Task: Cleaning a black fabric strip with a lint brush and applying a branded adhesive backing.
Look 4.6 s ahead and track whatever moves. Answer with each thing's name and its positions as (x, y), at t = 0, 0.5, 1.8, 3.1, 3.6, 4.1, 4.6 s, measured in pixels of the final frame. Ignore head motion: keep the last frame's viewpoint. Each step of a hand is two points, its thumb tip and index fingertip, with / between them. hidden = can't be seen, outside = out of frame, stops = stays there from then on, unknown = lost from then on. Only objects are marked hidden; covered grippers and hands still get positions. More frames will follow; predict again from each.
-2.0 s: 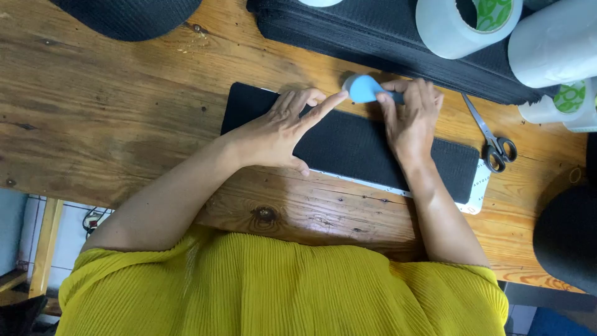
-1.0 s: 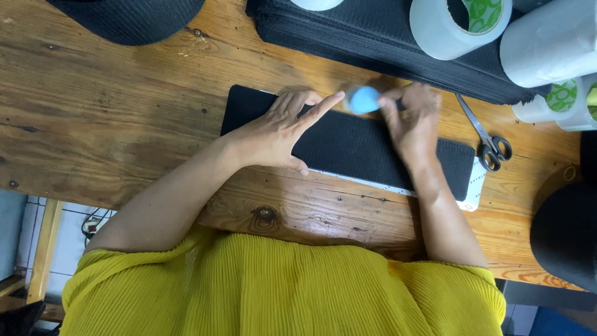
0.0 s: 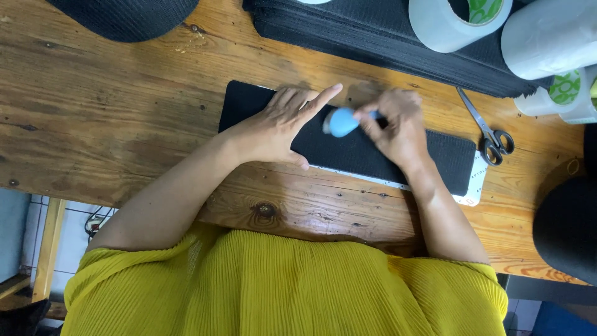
light blue lint brush: (354, 119) (355, 106) (338, 134) (369, 92) (365, 95) (367, 95) (382, 93)
right hand: (353, 116)/(361, 116) (354, 103)/(362, 100) (330, 137)/(341, 126) (366, 98)/(382, 88) (358, 102)/(375, 89) (361, 102)/(378, 91) (379, 99)/(393, 89)

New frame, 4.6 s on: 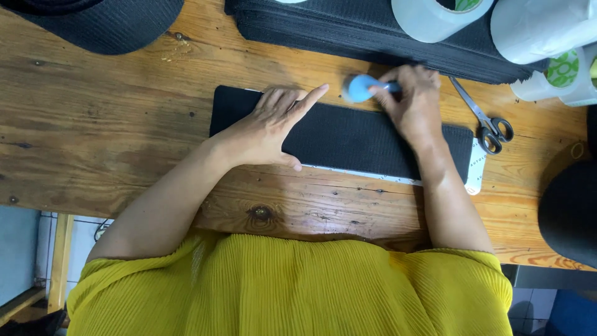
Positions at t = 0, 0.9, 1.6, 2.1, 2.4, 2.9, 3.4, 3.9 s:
light blue lint brush: (371, 88) (350, 97) (351, 100) (328, 123) (359, 91) (368, 110) (344, 114) (364, 115)
left hand: (298, 173)/(321, 87) (299, 174)/(322, 88) (299, 173)/(323, 88) (299, 173)/(322, 86) (298, 174)/(321, 87) (297, 174)/(322, 88) (299, 174)/(322, 87) (259, 162)/(290, 77)
right hand: (369, 94)/(383, 83) (348, 100)/(359, 90) (350, 103)/(359, 94) (323, 129)/(333, 116) (360, 95)/(367, 87) (371, 99)/(381, 101) (340, 117)/(352, 108) (363, 118)/(376, 110)

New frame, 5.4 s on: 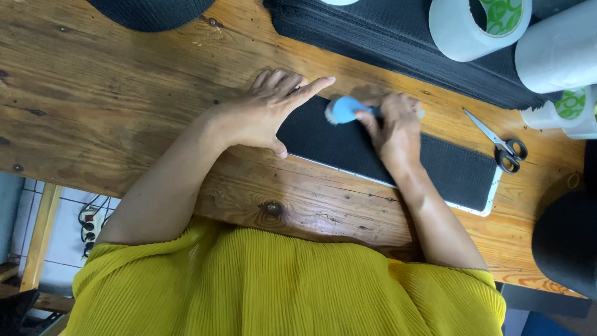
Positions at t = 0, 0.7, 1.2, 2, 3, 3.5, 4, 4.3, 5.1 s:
light blue lint brush: (355, 110) (338, 116) (337, 122) (365, 90) (342, 123) (336, 125) (347, 114) (363, 94) (365, 104)
left hand: (281, 161)/(326, 77) (283, 160)/(327, 76) (283, 162)/(327, 75) (283, 162)/(328, 74) (289, 161)/(316, 95) stops
right hand: (350, 116)/(372, 108) (337, 119)/(346, 109) (331, 125)/(344, 116) (360, 95)/(373, 86) (344, 123)/(351, 119) (335, 127)/(345, 120) (345, 115)/(355, 112) (362, 98)/(375, 90) (363, 106)/(372, 100)

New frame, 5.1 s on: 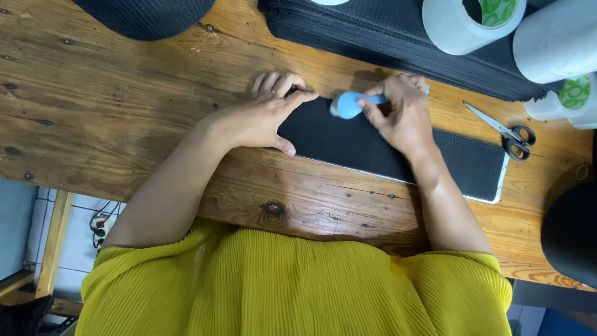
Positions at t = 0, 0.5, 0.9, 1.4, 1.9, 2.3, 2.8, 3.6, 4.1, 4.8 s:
light blue lint brush: (361, 102) (363, 99) (353, 114) (364, 112) (364, 114) (357, 129) (361, 128) (366, 123) (362, 131) (387, 96)
right hand: (359, 104)/(369, 97) (363, 103)/(372, 94) (351, 114)/(359, 109) (363, 110)/(371, 107) (364, 108)/(373, 109) (354, 124)/(366, 123) (360, 119)/(369, 121) (367, 114)/(376, 118) (361, 119)/(371, 123) (392, 83)/(397, 90)

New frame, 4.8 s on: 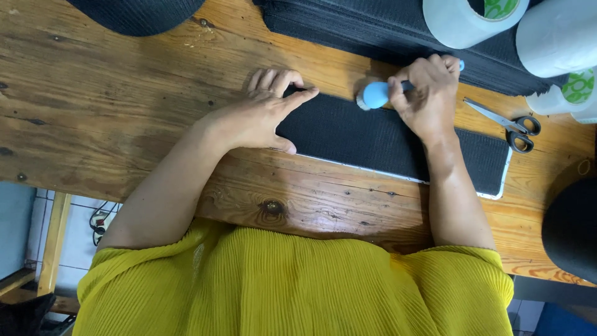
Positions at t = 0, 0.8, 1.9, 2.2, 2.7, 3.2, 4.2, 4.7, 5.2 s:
light blue lint brush: (386, 91) (354, 88) (359, 85) (340, 99) (334, 94) (337, 79) (298, 98) (296, 89) (309, 85)
left hand: (289, 155)/(311, 93) (289, 156)/(310, 94) (291, 156)/(315, 72) (290, 156)/(315, 73) (269, 150)/(285, 72) (270, 147)/(277, 88) (269, 147)/(286, 43) (271, 147)/(286, 46) (271, 148)/(285, 52)
right hand: (391, 79)/(396, 85) (352, 92)/(363, 81) (359, 88)/(369, 82) (336, 101)/(353, 95) (334, 97)/(343, 86) (339, 82)/(349, 74) (304, 104)/(323, 109) (303, 94)/(323, 97) (318, 91)/(335, 96)

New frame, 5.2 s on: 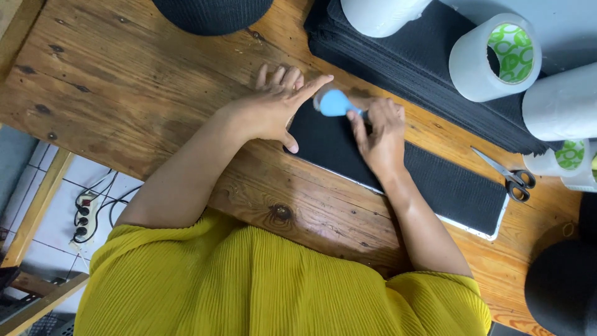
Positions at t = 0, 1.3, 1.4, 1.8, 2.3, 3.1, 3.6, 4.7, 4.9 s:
light blue lint brush: (341, 105) (314, 140) (297, 163) (355, 100) (330, 108) (319, 153) (313, 133) (374, 119) (385, 123)
black fabric strip: (394, 167) (390, 166) (390, 167) (390, 165) (393, 168) (392, 168) (390, 167) (384, 160) (383, 160)
left hand: (295, 155)/(326, 73) (297, 118)/(313, 105) (297, 117)/(314, 105) (292, 115)/(310, 88) (296, 122)/(312, 84) (298, 122)/(312, 99) (297, 119)/(311, 98) (296, 150)/(323, 100) (295, 149)/(323, 100)
right hand: (349, 113)/(363, 120) (318, 150)/(323, 135) (304, 167)/(314, 165) (361, 106)/(364, 97) (337, 116)/(357, 128) (324, 149)/(324, 149) (317, 135)/(324, 131) (376, 120)/(384, 114) (389, 129)/(394, 117)

